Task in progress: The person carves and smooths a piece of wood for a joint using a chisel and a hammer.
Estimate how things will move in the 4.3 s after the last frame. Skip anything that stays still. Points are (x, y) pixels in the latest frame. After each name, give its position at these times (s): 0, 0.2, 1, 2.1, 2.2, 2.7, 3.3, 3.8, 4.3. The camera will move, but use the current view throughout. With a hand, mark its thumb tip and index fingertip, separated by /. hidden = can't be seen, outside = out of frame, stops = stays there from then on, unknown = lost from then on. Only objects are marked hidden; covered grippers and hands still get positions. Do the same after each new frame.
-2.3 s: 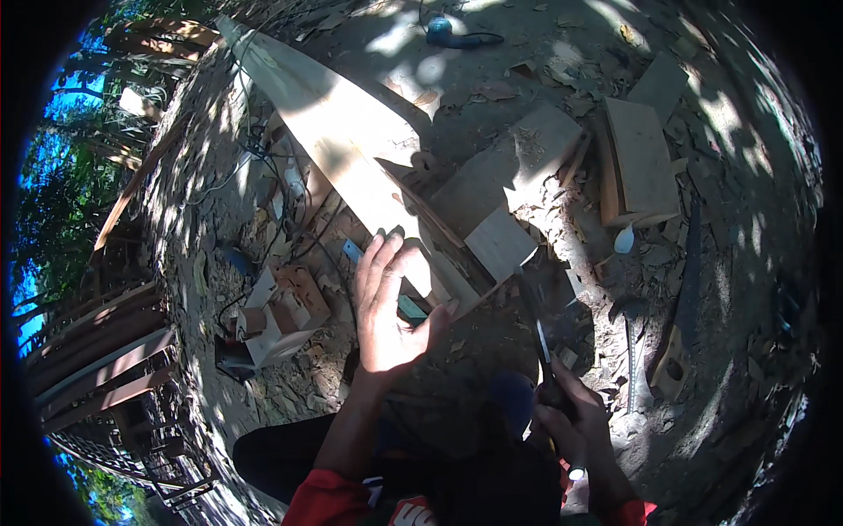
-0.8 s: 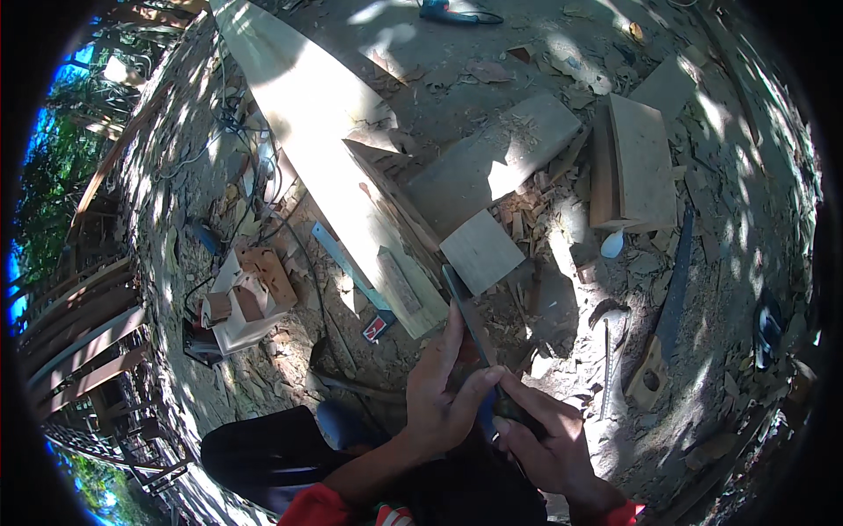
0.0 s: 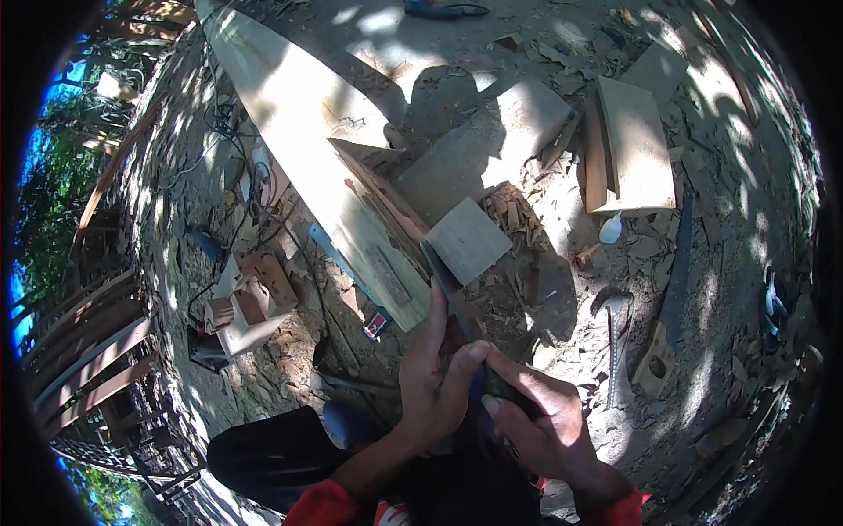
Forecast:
machete-like knife with dark handle: (460, 322) (457, 320) (477, 331) (479, 322) (476, 327) (602, 299) (598, 295) (589, 285) (586, 296)
small thin wooden strip: (460, 310) (457, 306) (476, 317) (477, 314) (476, 322) (382, 288) (383, 294) (427, 278) (435, 267)
left hand: (473, 348)/(430, 285) (471, 341)/(429, 281) (487, 360)/(444, 298) (486, 359)/(450, 297) (485, 359)/(447, 297) (409, 323)/(345, 249) (396, 332)/(354, 270) (441, 316)/(399, 248) (450, 299)/(411, 236)
right hand: (493, 408)/(487, 354) (492, 401)/(488, 346) (510, 413)/(504, 359) (501, 415)/(502, 363) (499, 417)/(501, 365) (593, 378)/(604, 318) (592, 359)/(600, 316) (585, 346)/(593, 306) (583, 353)/(589, 315)

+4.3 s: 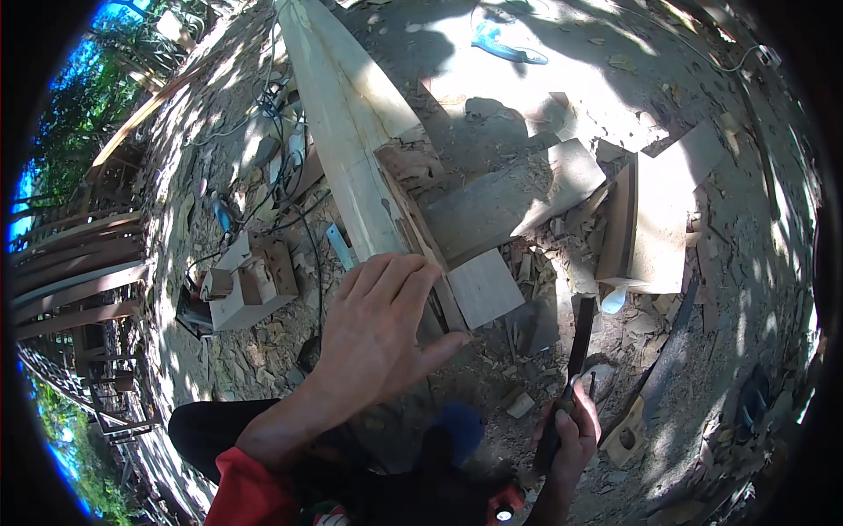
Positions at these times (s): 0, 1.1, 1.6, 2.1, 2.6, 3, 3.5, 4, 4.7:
machete-like knife with dark handle: (577, 362) (537, 347) (510, 345) (510, 347) (521, 347) (518, 351) (521, 345) (558, 349) (551, 384)
right hand: (561, 414)/(576, 380) (565, 399)/(568, 344) (562, 392)/(542, 330) (563, 392)/(546, 333) (570, 385)/(558, 338) (558, 385)/(546, 332) (560, 386)/(539, 327) (566, 388)/(565, 354) (556, 410)/(564, 403)

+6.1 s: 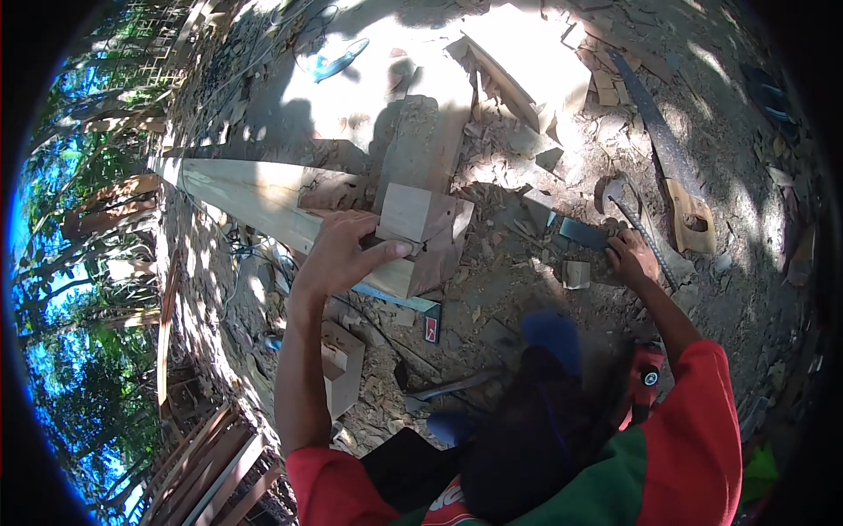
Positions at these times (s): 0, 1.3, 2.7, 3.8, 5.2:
left hand: (401, 251)/(389, 231) (416, 253)/(373, 223) (414, 253)/(372, 223) (421, 256)/(370, 225) (425, 259)/(370, 226)

